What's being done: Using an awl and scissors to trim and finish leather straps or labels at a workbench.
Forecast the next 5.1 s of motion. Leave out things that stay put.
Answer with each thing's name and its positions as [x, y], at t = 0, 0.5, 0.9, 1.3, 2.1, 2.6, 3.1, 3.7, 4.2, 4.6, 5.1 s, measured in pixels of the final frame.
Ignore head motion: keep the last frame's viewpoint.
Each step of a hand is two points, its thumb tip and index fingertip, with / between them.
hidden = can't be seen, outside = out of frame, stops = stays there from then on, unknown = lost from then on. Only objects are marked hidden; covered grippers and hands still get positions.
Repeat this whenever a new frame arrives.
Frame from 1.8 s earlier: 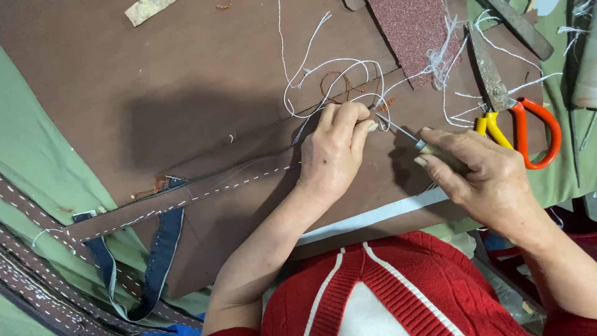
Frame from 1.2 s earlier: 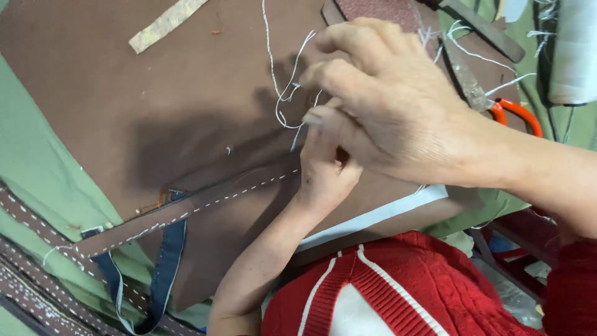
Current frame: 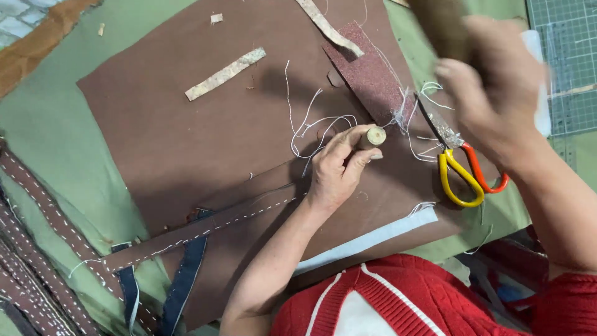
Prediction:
wooden-handled awl: [374, 137] [375, 139] [375, 141] [376, 144] [403, 185] [392, 178] [386, 168] [377, 159] [362, 156] [358, 144] [353, 147]
heavy metal chisel-like striking tool: [446, 33] [391, 131] [411, 91] [422, 76] [430, 82] stops
left hand: [373, 147]/[370, 130] [378, 153]/[370, 141] [376, 151]/[369, 131] [380, 158]/[371, 132] [368, 167]/[356, 151] [355, 153]/[357, 137] [345, 145]/[341, 137] [335, 138]/[334, 133] [326, 134]/[324, 130] [322, 132]/[319, 128] [319, 128]/[316, 126]
right hand: [445, 62]/[459, 34] [418, 176]/[407, 144] [429, 128]/[432, 94] [422, 90]/[434, 65] [411, 199]/[402, 175] [397, 195]/[393, 168] [385, 181]/[385, 156] [380, 170]/[379, 149] [366, 154]/[361, 156] [358, 148]/[355, 142] [354, 148]/[350, 149]

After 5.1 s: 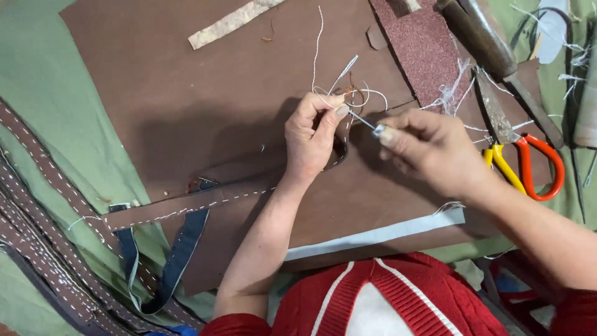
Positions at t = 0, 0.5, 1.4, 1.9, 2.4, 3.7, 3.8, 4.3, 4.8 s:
wooden-handled awl: [382, 133] [382, 131] [381, 151] [378, 137] [401, 153] [403, 175] [403, 176] [407, 177] [406, 166]
brown leather strap with white stitching: [238, 189] [235, 191] [238, 189] [237, 191] [244, 190] [252, 190] [265, 186] stops
rust-brown thread: [353, 91] [353, 91] [353, 91] [353, 91] [355, 90] hidden hidden [277, 86] [277, 86]
left hand: [344, 105]/[341, 101] [343, 108]/[341, 108] [346, 106]/[338, 106] [345, 109]/[338, 113] [324, 103]/[327, 102] unknown
right hand: [383, 135]/[378, 135] [382, 137]/[377, 133] [388, 148]/[359, 140] [377, 155]/[377, 118] [398, 168]/[397, 136] [404, 188]/[403, 159] [410, 186]/[403, 160] [419, 183]/[394, 158] [404, 184]/[415, 152]

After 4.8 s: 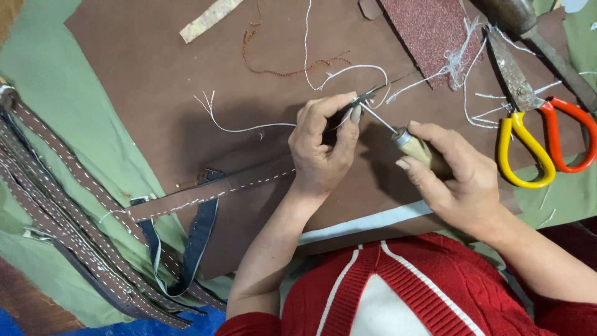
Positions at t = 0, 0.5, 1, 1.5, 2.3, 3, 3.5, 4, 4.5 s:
wooden-handled awl: [408, 144] [393, 151] [394, 149] [393, 126] [386, 146] [388, 139] [389, 137] [393, 141] [387, 138]
brown leather strap with white stitching: [256, 176] [251, 180] [241, 185] [238, 187] [238, 185] stops
left hand: [354, 113]/[353, 100] [347, 107]/[348, 98] [347, 104]/[345, 95] [336, 98]/[335, 92] [340, 96]/[338, 89] [335, 98]/[335, 87] [338, 98]/[337, 88] stops
right hand: [406, 164]/[416, 128] [391, 168]/[394, 136] [405, 151]/[389, 136] [386, 145]/[397, 118] [395, 140]/[376, 139] [398, 134]/[385, 132] [398, 128]/[379, 126] [401, 121]/[382, 147] [391, 127]/[378, 130]

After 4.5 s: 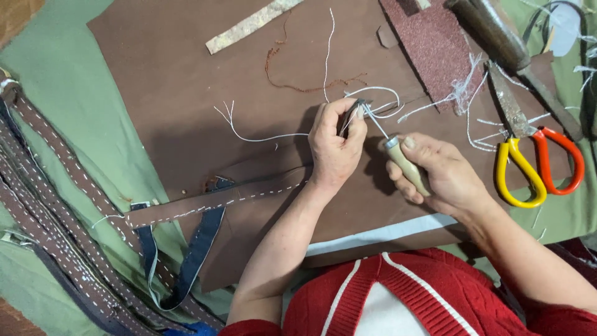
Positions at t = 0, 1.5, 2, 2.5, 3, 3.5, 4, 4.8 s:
left hand: [356, 112]/[355, 105] [357, 114]/[355, 107] [350, 110]/[349, 106] [356, 111]/[352, 102] [356, 114]/[352, 104] [349, 112]/[349, 103] [366, 115]/[367, 108] [364, 108]/[364, 104]
right hand: [402, 144]/[388, 147] [400, 152]/[392, 135] [399, 139]/[384, 137] [394, 158]/[402, 128] [403, 145]/[386, 135] [402, 130]/[373, 139] [405, 153]/[389, 150] [406, 151]/[383, 139]

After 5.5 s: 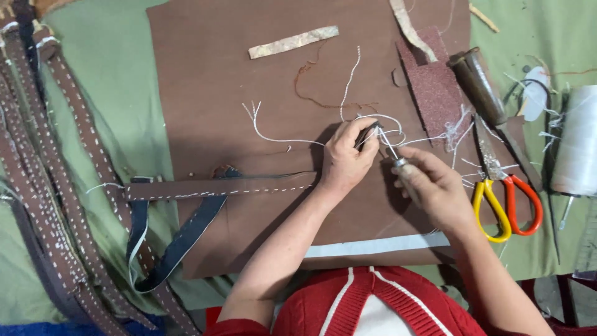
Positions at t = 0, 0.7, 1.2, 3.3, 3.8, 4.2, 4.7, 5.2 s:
wooden-handled awl: [400, 165] [399, 178] [386, 192] [508, 139] [498, 139] [510, 108] [523, 72] [497, 68]
brown leather strap with white stitching: [257, 185] [259, 184] [258, 184] [322, 173] [316, 175] [337, 165] [320, 174] [327, 172]
left hand: [372, 129]/[375, 123] [372, 131]/[376, 122] [359, 124]/[362, 117] unknown
right hand: [403, 168]/[400, 148] [404, 164]/[382, 158] [386, 196]/[380, 180] [484, 134]/[505, 128] [475, 135]/[494, 129] [496, 130]/[494, 133] [500, 76]/[514, 69] [485, 96]/[484, 89]

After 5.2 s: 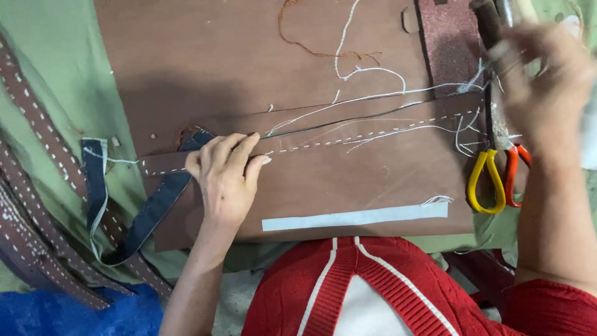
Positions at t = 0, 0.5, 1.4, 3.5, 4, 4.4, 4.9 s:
brown leather strap with white stitching: [312, 139] [311, 139] [295, 149] [293, 154] [248, 165] [237, 159] [225, 151]
left hand: [265, 156]/[256, 141] [264, 155]/[260, 148] [251, 157]/[253, 163] [231, 152]/[216, 144] [238, 160]/[205, 144] [235, 162]/[192, 140] [235, 163]/[191, 138]
right hand: [505, 52]/[506, 43] [434, 94]/[439, 91] [411, 128]/[407, 128] outside [261, 154]/[261, 148] [261, 153]/[262, 153] [256, 152]/[259, 153]

